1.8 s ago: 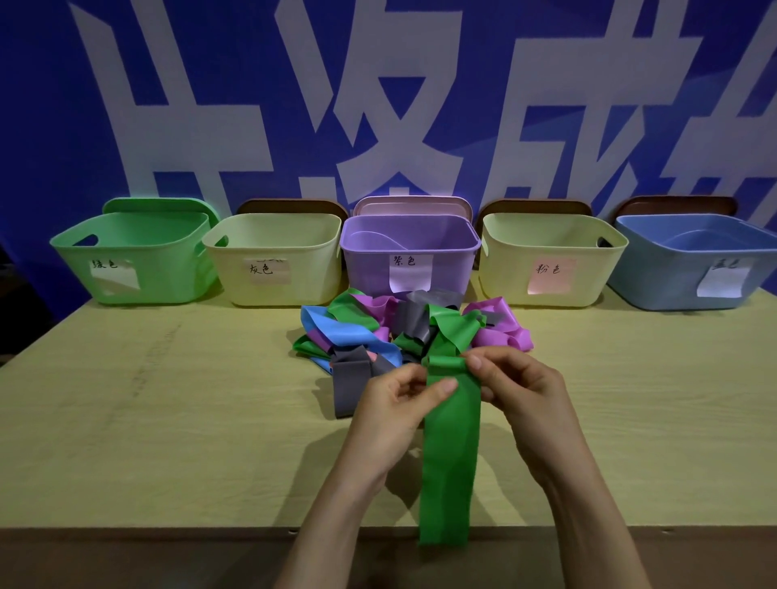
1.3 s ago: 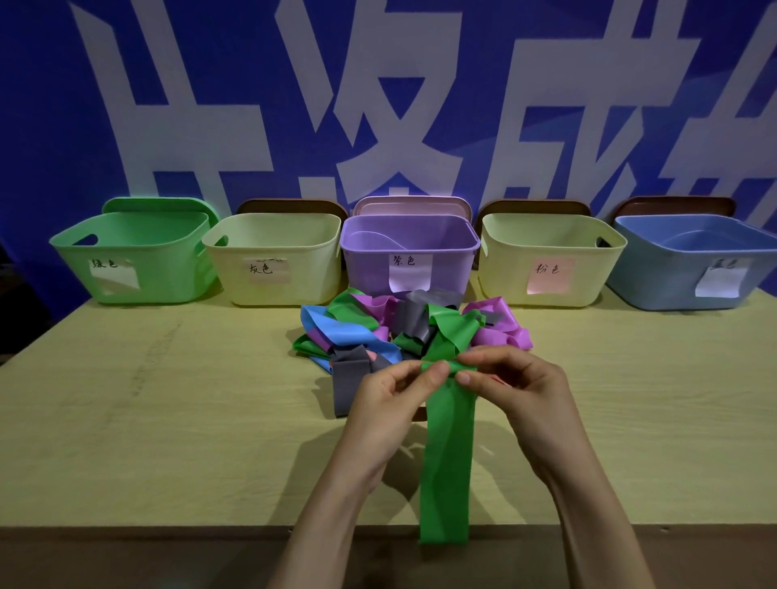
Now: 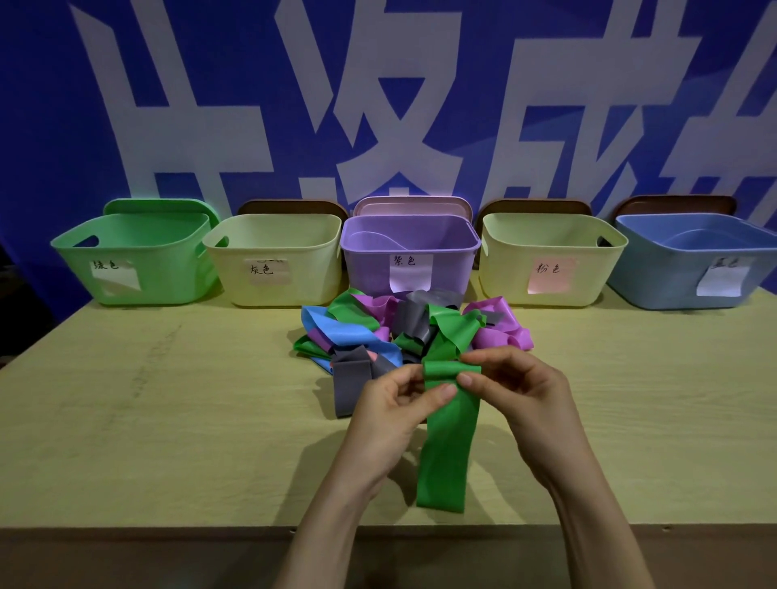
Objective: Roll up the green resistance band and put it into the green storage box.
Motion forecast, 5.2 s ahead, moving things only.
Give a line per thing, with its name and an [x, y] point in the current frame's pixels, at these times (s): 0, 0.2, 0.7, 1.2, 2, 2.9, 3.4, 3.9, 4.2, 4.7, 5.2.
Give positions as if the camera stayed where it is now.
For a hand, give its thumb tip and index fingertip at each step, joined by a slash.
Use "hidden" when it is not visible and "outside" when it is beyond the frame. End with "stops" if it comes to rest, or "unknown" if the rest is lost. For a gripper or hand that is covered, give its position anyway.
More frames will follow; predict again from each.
green resistance band: [448, 431] [447, 428] [449, 413] [451, 420] [444, 405] [452, 410] [438, 397] [448, 404] [444, 400] [439, 397] [433, 385]
left hand: [454, 388]/[456, 367] [445, 367]/[455, 366] [447, 388]/[447, 363] [453, 387]/[456, 368] [439, 371]/[446, 364] [453, 392]/[455, 371] [436, 372]/[440, 361] [444, 391]/[443, 356] [442, 396]/[446, 376] [440, 379]/[446, 373] [438, 399]/[436, 367]
right hand: [462, 383]/[461, 360] [456, 389]/[461, 365] [462, 384]/[457, 371] [467, 381]/[466, 359] [450, 394]/[448, 366] [461, 390]/[461, 360] [446, 397]/[451, 353] [463, 377]/[448, 371] [457, 386]/[450, 366] [449, 401]/[449, 365] [453, 383]/[447, 373]

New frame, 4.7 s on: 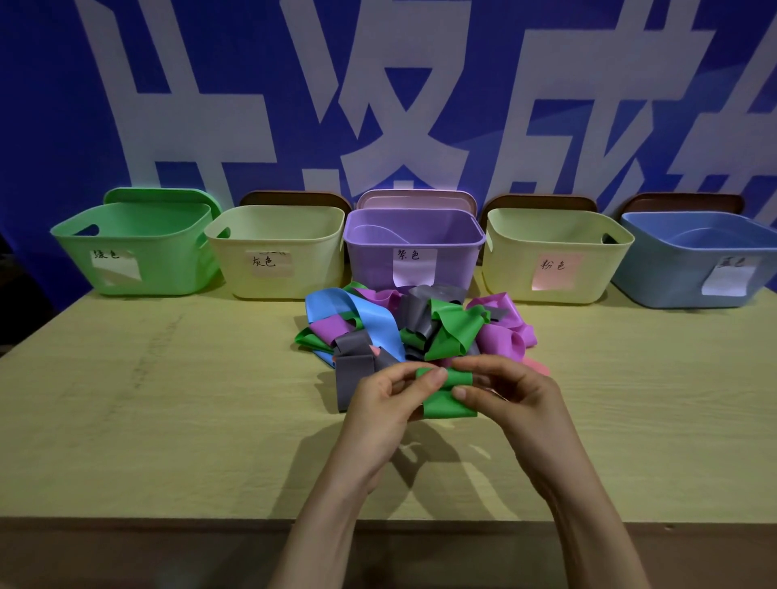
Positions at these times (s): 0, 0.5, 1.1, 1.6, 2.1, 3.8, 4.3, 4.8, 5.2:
green resistance band: [447, 392] [439, 380] [427, 337] [317, 172] [126, 110] [142, 255] [133, 258] [133, 258] hidden
left hand: [446, 374]/[451, 369] [443, 395]/[441, 362] [418, 346]/[421, 323] [313, 170]/[309, 148] [119, 111]/[107, 100] [122, 246]/[128, 256] [200, 124]/[203, 123] [403, 255]/[403, 250] [437, 343]/[437, 311]
right hand: [454, 397]/[454, 360] [457, 379]/[452, 369] [430, 338]/[443, 311] [319, 159]/[327, 148] [116, 102]/[123, 85] [152, 239]/[151, 247] [271, 113]/[269, 110] [452, 251]/[444, 236] [448, 355]/[456, 333]

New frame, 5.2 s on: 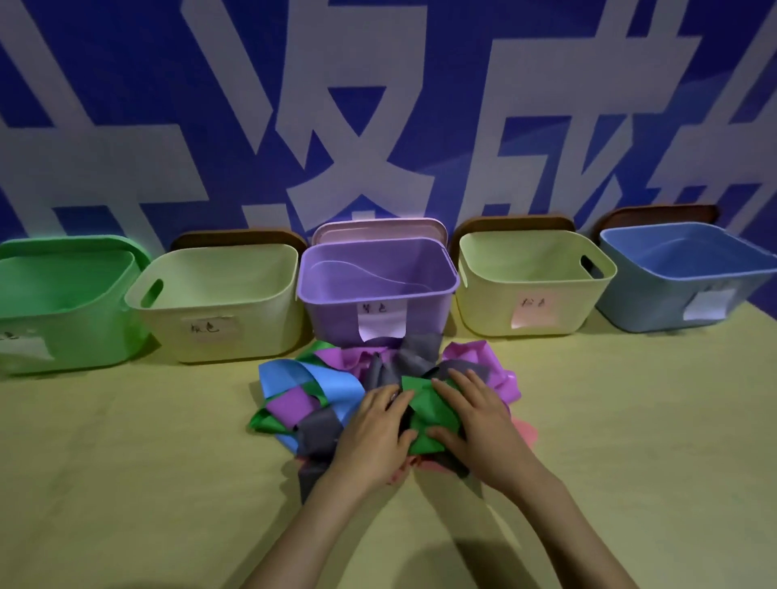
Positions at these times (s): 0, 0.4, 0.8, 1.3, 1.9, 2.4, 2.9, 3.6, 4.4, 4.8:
green resistance band: [429, 413] [436, 441] [452, 375] [447, 302] [418, 403] [415, 394] [398, 375] [430, 358] [407, 352] [417, 351]
dark gray resistance band: [388, 374] [395, 397] [392, 395] [414, 374] [375, 399] [325, 418] [324, 439] [319, 526] stops
left hand: [416, 422]/[412, 380] [379, 420]/[390, 401] [344, 383]/[356, 359] [399, 341]/[377, 335] [374, 325]/[384, 304] [311, 282]/[308, 280] [318, 350]/[324, 339] [438, 329]/[423, 292] [377, 329]/[378, 308] [337, 308]/[339, 300]
right hand: [428, 438]/[435, 400] [454, 423]/[445, 412] [460, 311]/[447, 325] [463, 226]/[447, 230] [407, 311]/[407, 272] [432, 279]/[438, 281] [427, 262]/[422, 266] [434, 249]/[428, 252] [461, 264]/[460, 269] [471, 252]/[467, 263]

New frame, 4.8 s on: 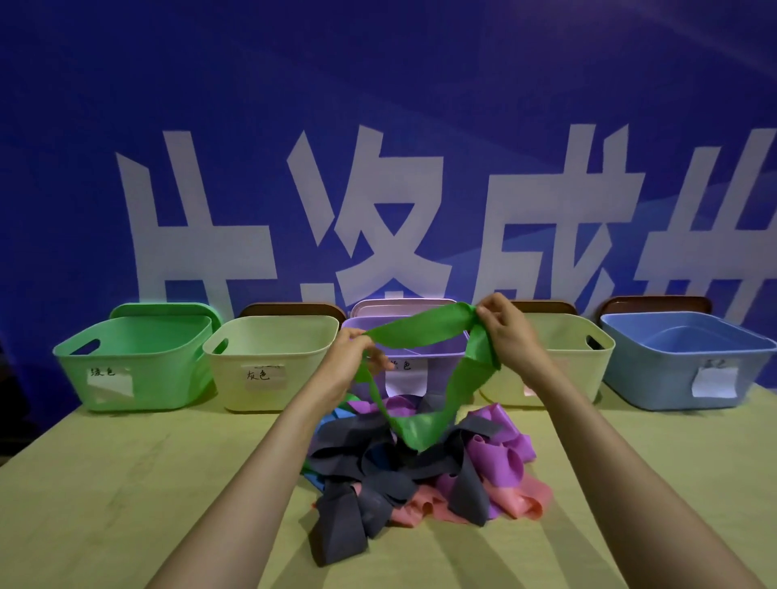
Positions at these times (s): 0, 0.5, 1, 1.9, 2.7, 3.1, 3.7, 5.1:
green resistance band: [431, 370] [428, 374] [428, 400] [414, 368] [434, 395] [412, 524] [416, 535] [417, 534]
left hand: [370, 345]/[372, 338] [356, 352]/[356, 347] [391, 345]/[397, 315] [416, 260]/[414, 258] [426, 391]/[429, 388] [412, 496]/[402, 500] [411, 416]/[413, 407] [419, 417]/[426, 418]
right hand: [475, 307]/[472, 316] [477, 311]/[477, 335] [432, 335]/[427, 335] [429, 253]/[427, 250] [448, 280]/[445, 278] [422, 407]/[423, 406] [421, 413]/[420, 408] [433, 420]/[426, 422]

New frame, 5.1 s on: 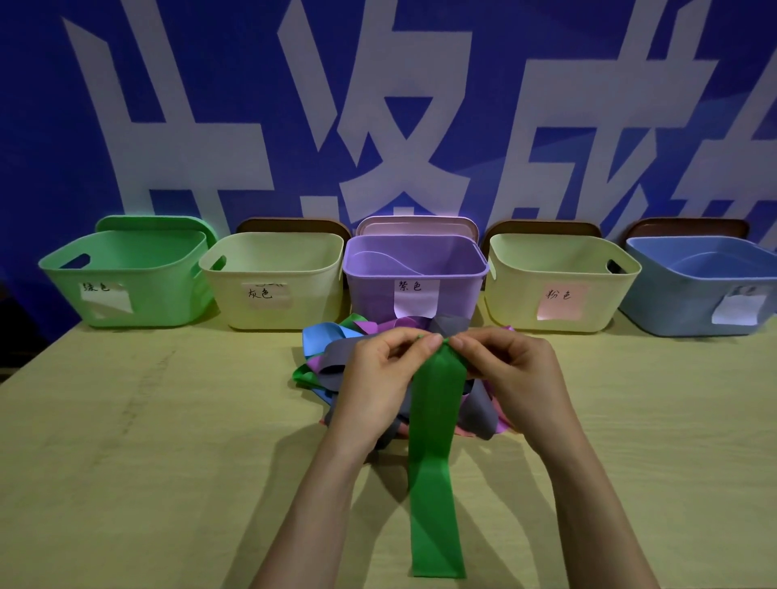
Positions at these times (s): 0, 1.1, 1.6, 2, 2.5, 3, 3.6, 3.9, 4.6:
green resistance band: [433, 449] [437, 449] [444, 453] [443, 454] [444, 451] [441, 446] [449, 445] [454, 444] [480, 429]
left hand: [438, 337]/[446, 338] [440, 340]/[444, 337] [444, 356]/[443, 342] [450, 360]/[455, 353] [441, 345]/[443, 347] [455, 366]/[446, 341] [458, 374]/[462, 364] [459, 360]/[460, 366] [475, 357]/[476, 335]
right hand: [453, 340]/[447, 342] [450, 362]/[454, 322] [458, 348]/[448, 343] [459, 352]/[456, 342] [454, 369]/[458, 328] [465, 354]/[453, 353] [468, 372]/[466, 351] [460, 378]/[463, 355] [499, 370]/[489, 332]

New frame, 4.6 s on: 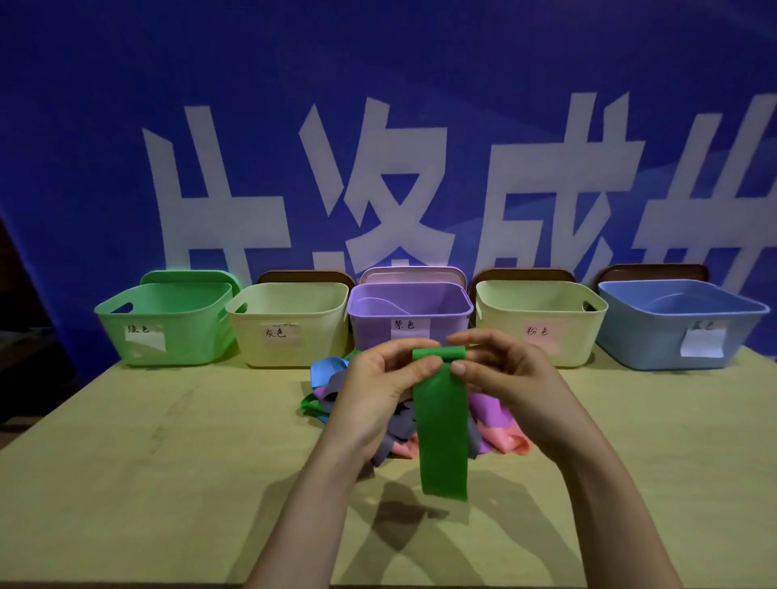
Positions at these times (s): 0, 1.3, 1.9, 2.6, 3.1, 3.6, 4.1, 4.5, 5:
green resistance band: [442, 419] [444, 426] [442, 440] [453, 441] [453, 434] [453, 441] [449, 441] [454, 443] [448, 436]
left hand: [438, 364]/[440, 348] [443, 380]/[445, 370] [449, 393]/[442, 379] [444, 384]/[440, 381] [455, 395]/[446, 377] [471, 404]/[461, 389] [450, 389]/[445, 378] [455, 411]/[450, 389] [444, 414]/[452, 401]
right hand: [453, 370]/[446, 343] [465, 365]/[457, 349] [453, 387]/[451, 363] [457, 398]/[458, 370] [468, 385]/[456, 383] [462, 408]/[460, 384] [452, 416]/[453, 386] [468, 396]/[456, 392] [460, 417]/[460, 390]

